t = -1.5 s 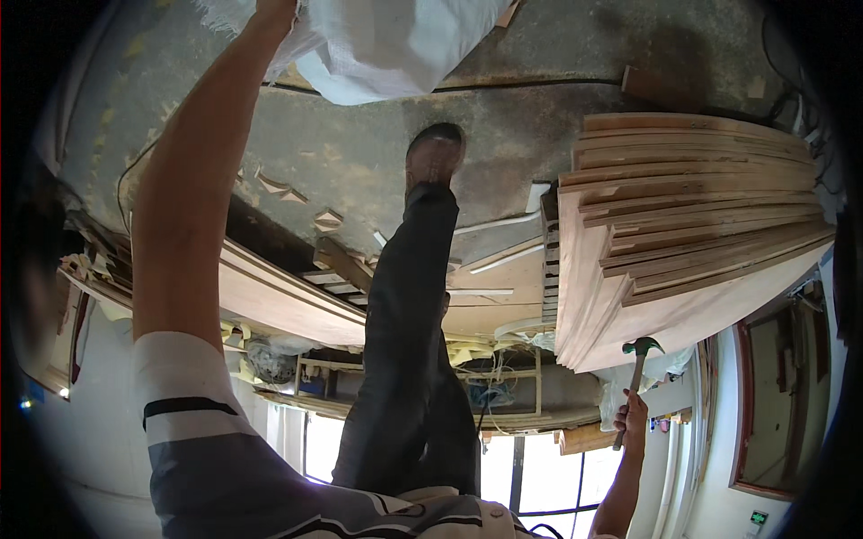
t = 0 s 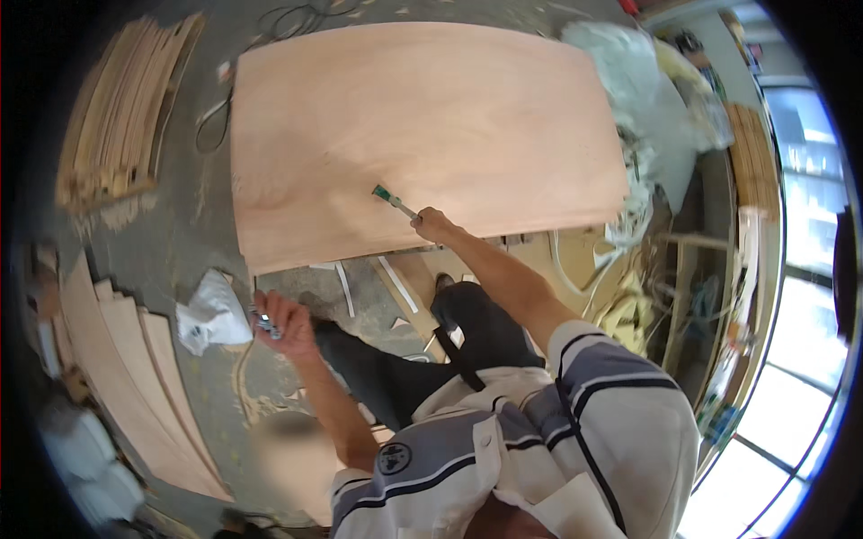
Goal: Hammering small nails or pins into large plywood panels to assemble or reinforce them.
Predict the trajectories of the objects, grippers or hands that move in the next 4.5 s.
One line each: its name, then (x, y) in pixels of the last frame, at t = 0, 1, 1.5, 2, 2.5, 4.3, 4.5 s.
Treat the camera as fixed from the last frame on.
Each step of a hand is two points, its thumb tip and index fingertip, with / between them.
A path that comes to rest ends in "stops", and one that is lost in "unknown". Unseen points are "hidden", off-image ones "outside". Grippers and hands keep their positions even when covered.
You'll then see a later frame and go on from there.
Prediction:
green claw hammer: (401, 206) (630, 292) (645, 207) (616, 188) (612, 189) (609, 190) (626, 172)
handful of metal T-nuts: (267, 325) (598, 174) (636, 143) (613, 133) hidden hidden (596, 125)
left hand: (249, 315)/(259, 317) (598, 158)/(609, 160) (639, 131)/(642, 132) (619, 127)/(619, 131) (611, 136)/(608, 137) (609, 139)/(604, 137) (603, 122)/(601, 125)
right hand: (415, 222)/(422, 228) (626, 302)/(620, 306) (644, 222)/(636, 227) (616, 201)/(612, 207) (609, 196)/(605, 202) (607, 197)/(601, 204) (625, 182)/(618, 189)

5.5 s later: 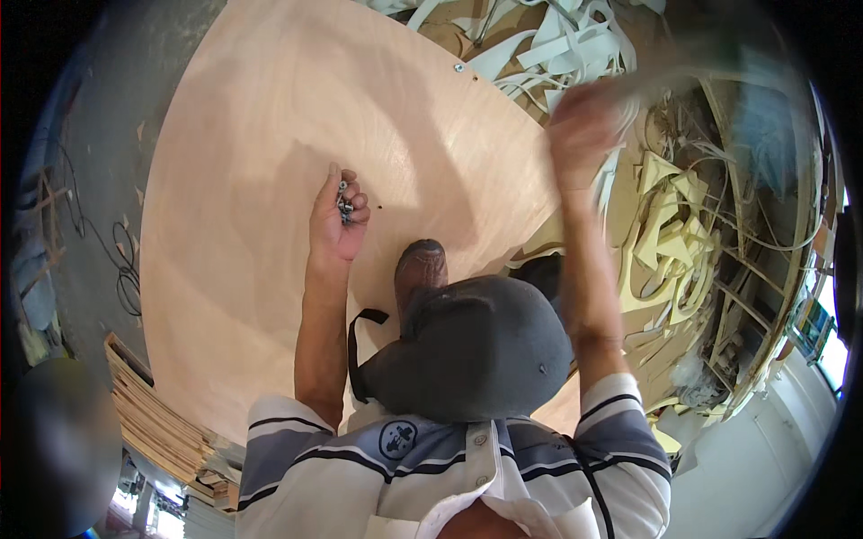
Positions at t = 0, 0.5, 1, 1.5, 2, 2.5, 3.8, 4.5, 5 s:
green claw hammer: (654, 78) (701, 58) (517, 124) (514, 172) (507, 174) (505, 174) (503, 176) (523, 148) (532, 105)
handful of metal T-nuts: (344, 203) (329, 197) (356, 180) (408, 133) (441, 94) (453, 72) hidden hidden (315, 225)
left hand: (328, 171)/(344, 178) (321, 170)/(336, 166) (354, 156)/(374, 146) (414, 103)/(423, 108) (460, 79)/(461, 80) (473, 78)/(470, 79) (469, 77)/(463, 80) (434, 74)/(436, 82) (310, 205)/(321, 194)
right hand: (590, 93)/(587, 103) (762, 45)/(691, 25) (524, 170)/(522, 189) (513, 215)/(516, 228) (503, 218)/(505, 232) (501, 220)/(502, 231) (499, 219)/(500, 233) (525, 194)/(519, 213) (535, 143)/(528, 163)

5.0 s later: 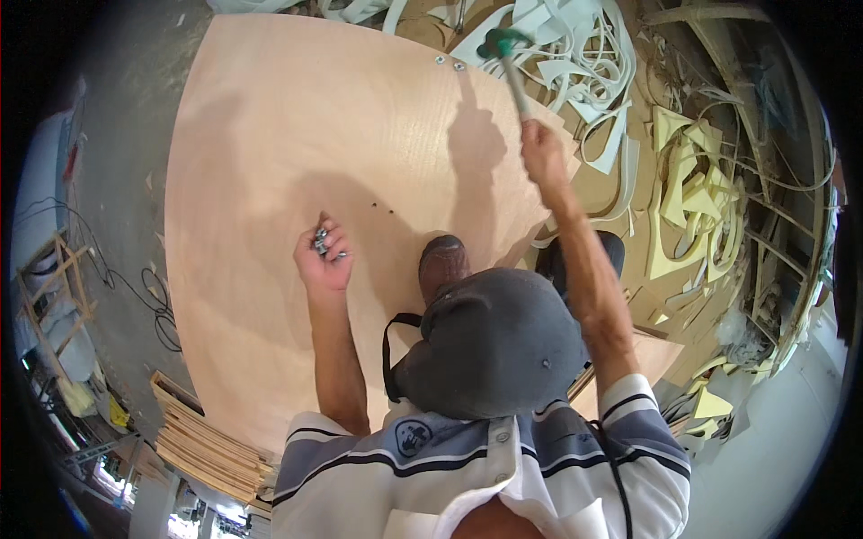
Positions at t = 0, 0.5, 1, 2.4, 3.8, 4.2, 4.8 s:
green claw hammer: (512, 77) (492, 97) (688, 25) (493, 154) (479, 205) (469, 224) (471, 222)
handful of metal T-nuts: (321, 243) (332, 215) (312, 226) (362, 200) (340, 238) (342, 236) (351, 193)
silver T-nut: hidden hidden hidden hidden hidden (351, 225) (369, 198)
left hand: (313, 225)/(321, 212) (323, 200)/(332, 187) (309, 205)/(319, 194) (357, 179)/(372, 168) (339, 226)/(352, 222) (343, 220)/(352, 215) (366, 193)/(365, 191)
right hand: (523, 116)/(522, 138) (510, 131)/(518, 139) (573, 61)/(572, 55) (511, 195)/(518, 209) (476, 238)/(470, 261) (464, 258)/(460, 275) (466, 257)/(462, 275)

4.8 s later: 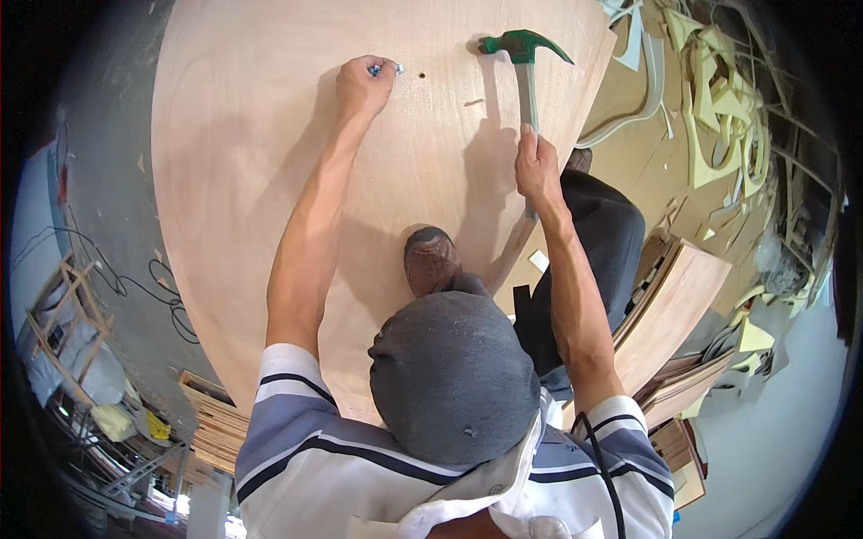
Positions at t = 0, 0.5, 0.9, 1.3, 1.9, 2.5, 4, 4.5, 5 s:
green claw hammer: (526, 86) (527, 87) (524, 93) (523, 95) (525, 87) (538, 24) outside (433, 79) (462, 93)
handful of metal T-nuts: (375, 70) (376, 67) (366, 62) (363, 62) (370, 57) (322, 115) (299, 217) (308, 211) (312, 210)
left hand: (394, 65)/(392, 68) (398, 64)/(389, 63) (391, 67)/(389, 65) (389, 64)/(387, 64) (393, 60)/(386, 59) (313, 88)/(324, 95) (284, 192)/(292, 205) (280, 185)/(296, 191) (293, 181)/(310, 169)
right hand: (527, 126)/(523, 153) (526, 127)/(521, 153) (522, 128)/(514, 155) (519, 128)/(511, 154) (523, 126)/(518, 151) (524, 109)/(528, 118) (486, 53)/(501, 84) (479, 116)/(491, 136) (486, 130)/(496, 136)

